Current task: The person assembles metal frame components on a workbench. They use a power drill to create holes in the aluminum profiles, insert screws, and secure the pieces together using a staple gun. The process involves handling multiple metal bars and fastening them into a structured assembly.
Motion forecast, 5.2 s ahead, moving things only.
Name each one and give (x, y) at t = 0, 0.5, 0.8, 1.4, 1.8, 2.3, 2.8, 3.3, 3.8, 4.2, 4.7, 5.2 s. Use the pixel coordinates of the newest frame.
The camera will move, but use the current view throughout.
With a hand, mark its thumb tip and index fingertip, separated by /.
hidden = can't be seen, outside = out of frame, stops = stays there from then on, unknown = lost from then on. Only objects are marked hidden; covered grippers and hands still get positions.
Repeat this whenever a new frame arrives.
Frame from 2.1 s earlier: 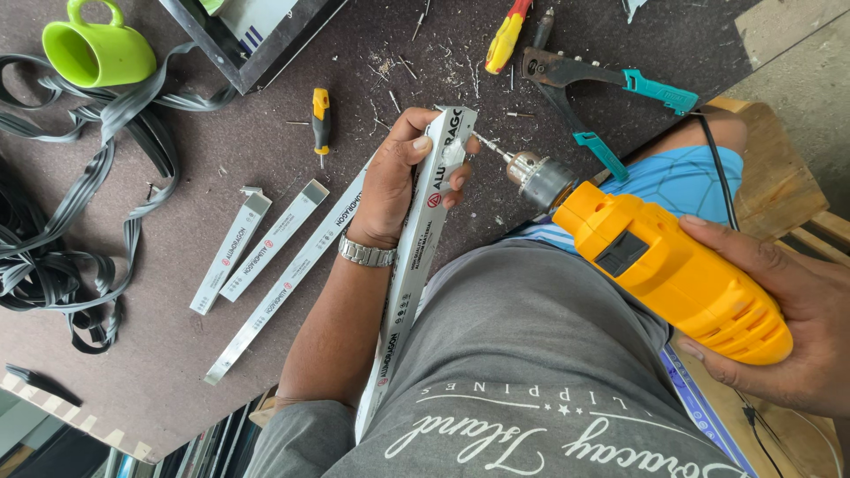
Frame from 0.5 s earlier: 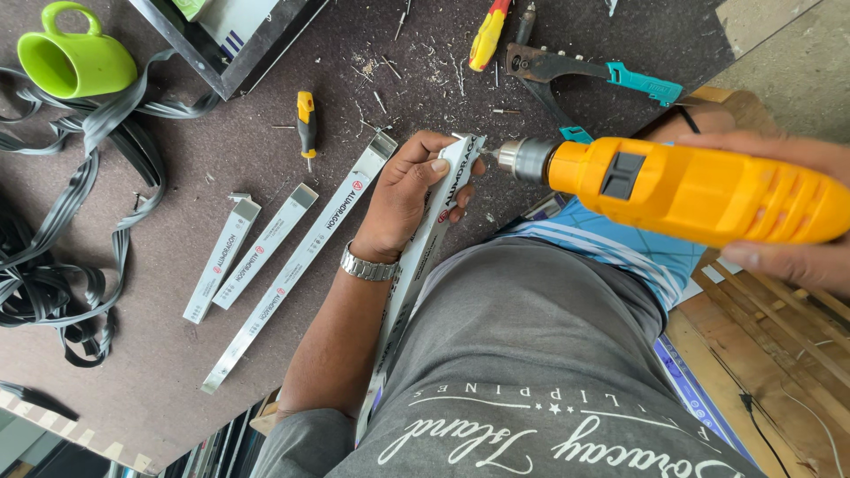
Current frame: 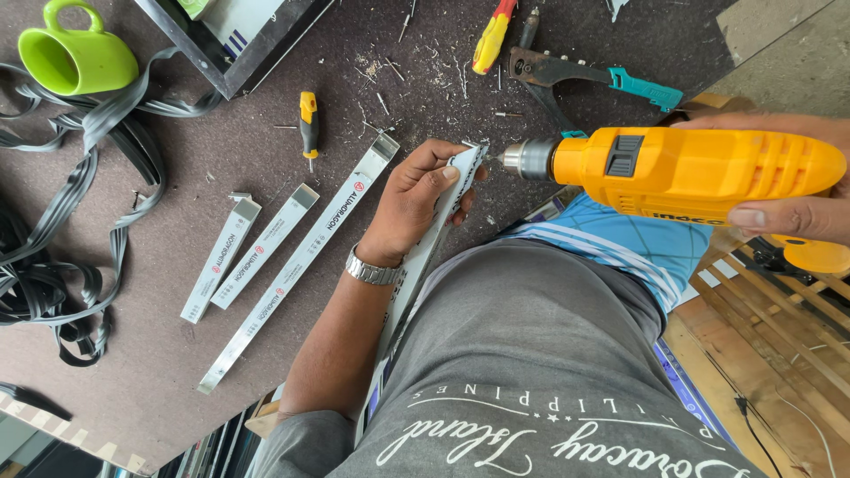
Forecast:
yellow power drill: (677, 170) (637, 206) (590, 226) (636, 229) (652, 248) (726, 31) outside outside stops
long white aluminum profile: (412, 279) (410, 272) (408, 272) (403, 287) (374, 330) (390, 332) (379, 311) (400, 316) (407, 323) (408, 327) (404, 325) (399, 314)
small silver rivet: hidden hidden hidden hidden hidden hidden hidden (493, 126) (457, 198) (458, 200) hidden hidden
left hand: (452, 170)/(472, 157) (441, 160)/(460, 146) (437, 155)/(453, 141) (440, 183)/(455, 167) (401, 204)/(416, 185) (460, 270)/(456, 226) (373, 202)/(391, 187) (397, 204)/(418, 185) (413, 209)/(434, 194) (412, 211)/(434, 195) (416, 199)/(437, 188) (432, 209)/(433, 194)
right hand: (717, 214)/(674, 128) (672, 272)/(659, 168) (631, 297)/(615, 198) (702, 294)/(678, 182) (733, 294)/(737, 200) (751, 108)/(819, 10) (692, 44)/outside (494, 127)/(492, 122) (466, 202)/(469, 197) (469, 205)/(473, 201) (459, 208)/(457, 208) (453, 212)/(458, 210)

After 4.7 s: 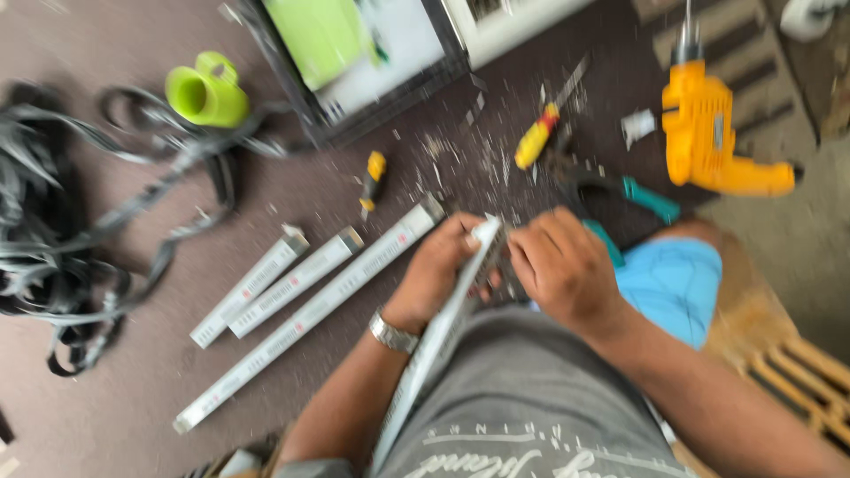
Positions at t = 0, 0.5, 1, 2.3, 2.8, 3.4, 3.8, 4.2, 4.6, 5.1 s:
long white aluminum profile: (432, 343) (438, 324) (483, 245) (452, 317) (463, 299) (450, 304) (446, 301) (448, 305) stops
small silver rivet: hidden hidden hidden (533, 192) (537, 222) (524, 207) (532, 209) (526, 204) (522, 204) (519, 201)
left hand: (473, 236)/(491, 233) (497, 236)/(496, 228) (499, 239)/(489, 209) (524, 190)/(515, 191) (530, 228)/(514, 225) (518, 210)/(498, 213) (498, 194)/(486, 200) (507, 201)/(495, 204) (513, 205)/(497, 209) (513, 208)/(498, 213)
right hand: (514, 244)/(517, 240) (515, 240)/(525, 234) (515, 228)/(526, 222) (535, 198)/(544, 201) (535, 226)/(547, 227) (526, 213)/(534, 210) (535, 222)/(543, 221) (530, 208)/(538, 206) (522, 213)/(530, 210) (525, 207)/(532, 204)

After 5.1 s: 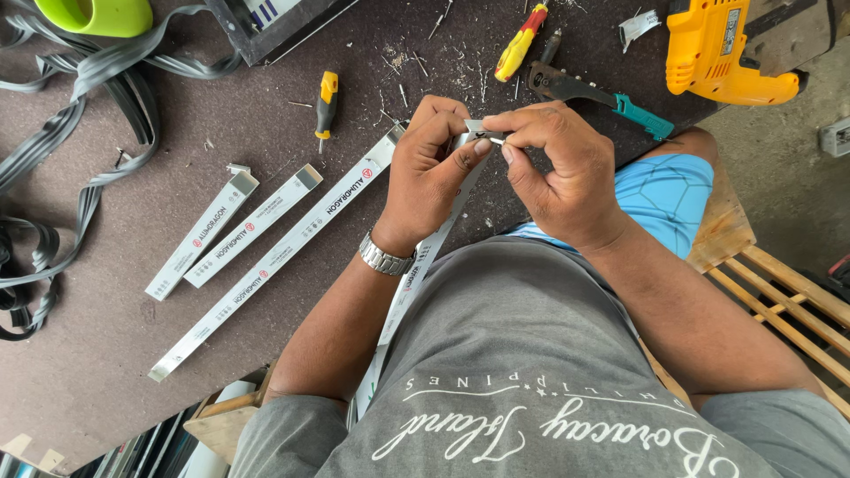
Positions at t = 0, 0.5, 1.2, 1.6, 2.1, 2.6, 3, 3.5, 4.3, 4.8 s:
left hand: (488, 147)/(471, 152) (490, 147)/(476, 149) (498, 148)/(486, 148) (500, 150)/(493, 139) (498, 152)/(486, 146) (492, 146)/(475, 150) (484, 152)/(463, 150) (441, 127)/(424, 135) (442, 149)/(442, 151) (450, 179)/(447, 179)
right hand: (502, 146)/(510, 143) (507, 145)/(515, 144) (512, 153)/(520, 150) (511, 155)/(519, 152) (508, 153)/(517, 152) (498, 152)/(506, 147) (485, 156)/(495, 153) (496, 155)/(506, 155) (541, 17)/(545, 12) (542, 5)/(563, 10)

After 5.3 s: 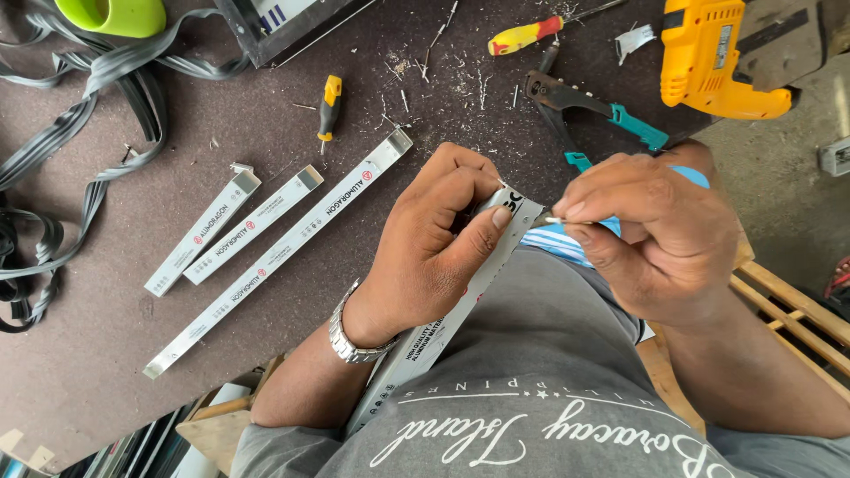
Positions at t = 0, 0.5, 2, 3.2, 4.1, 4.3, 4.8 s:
long white aluminum profile: (449, 316) (447, 330) (386, 280) (411, 307) (415, 311) (416, 301) (414, 303)
teal-handled rivet gun: (582, 113) (582, 113) (582, 113) (582, 113) (582, 113) (582, 113) (616, 97)
small silver rivet: (552, 219) (544, 226) hidden (484, 200) stops
left hand: (506, 215)/(501, 211) (520, 222)/(513, 217) (422, 185)/(415, 179) (475, 208)/(464, 197) (480, 203)/(472, 199) (471, 199)/(462, 194) (477, 196)/(464, 191)
right hand: (566, 223)/(584, 211) (556, 234)/(569, 221) (445, 57)/(446, 54) (491, 214)/(490, 213) (498, 215)/(498, 199) (524, 154)/(559, 81) (604, 143)/(616, 99)

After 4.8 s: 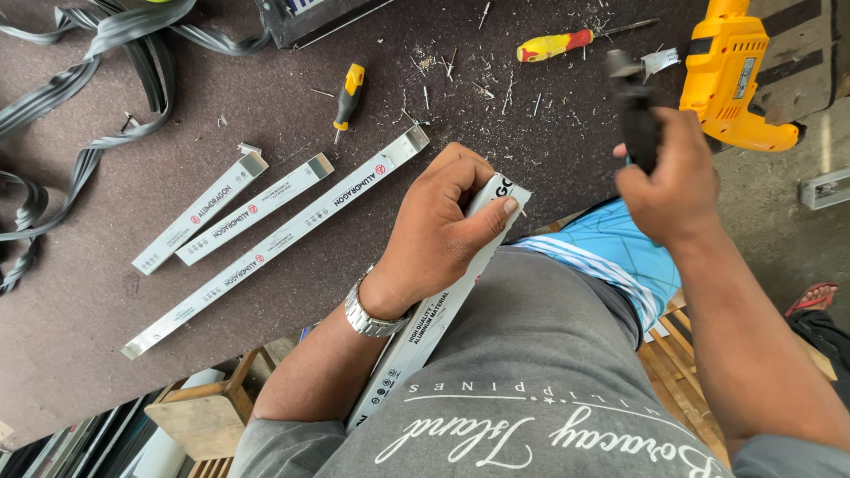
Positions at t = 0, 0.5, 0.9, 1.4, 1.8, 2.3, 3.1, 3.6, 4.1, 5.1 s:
long white aluminum profile: (436, 305) (437, 314) (439, 326) (440, 333) (439, 337) (440, 343) (435, 337) (423, 338) (428, 345) (432, 330)
teal-handled rivet gun: (637, 122) (669, 255) (646, 283) (653, 280) (640, 270) (611, 256) (593, 251) (601, 227) (584, 228) (566, 231)
small silver rivet: (522, 212) (528, 211) (542, 221) (549, 218) hidden hidden hidden hidden hidden hidden
left hand: (513, 205)/(497, 199) (515, 204)/(491, 195) (531, 214)/(509, 203) (534, 215)/(512, 197) (541, 216)/(517, 200) (521, 235)/(518, 209) (511, 231)/(503, 207) (512, 219)/(500, 199) (513, 220)/(501, 197) (494, 214)/(486, 195)
right hand: (626, 166)/(643, 125) (646, 282)/(677, 239) (634, 308)/(654, 257) (643, 310)/(669, 261) (635, 303)/(657, 256) (595, 286)/(608, 250) (580, 283)/(585, 236) (598, 271)/(612, 199) (559, 266)/(583, 245) (565, 276)/(574, 243)

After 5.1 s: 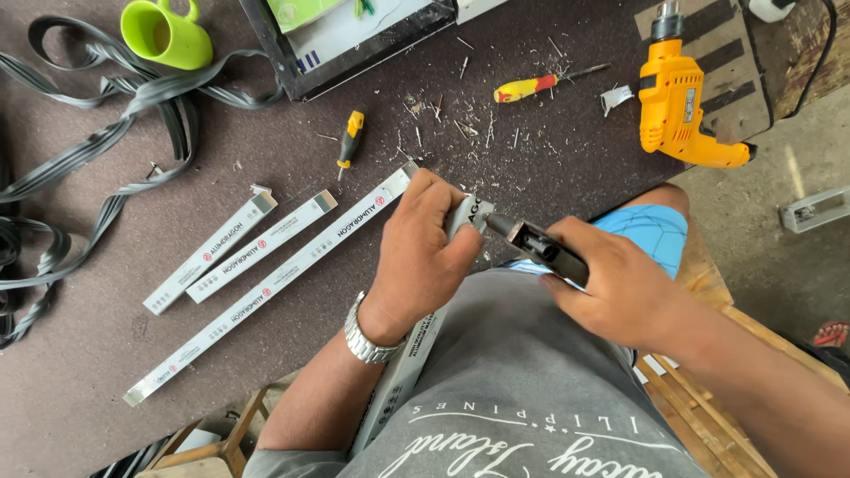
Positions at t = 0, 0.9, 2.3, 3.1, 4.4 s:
long white aluminum profile: (422, 329) (419, 324) (488, 276) outside (836, 58)
teal-handled rivet gun: (547, 250) (549, 244) (580, 155) stops
left hand: (470, 223)/(462, 208) (471, 221)/(462, 210) (526, 214)/(517, 151) outside (801, 77)/outside
right hand: (540, 278)/(546, 250) (555, 268)/(559, 217) (568, 214)/(548, 151) outside outside

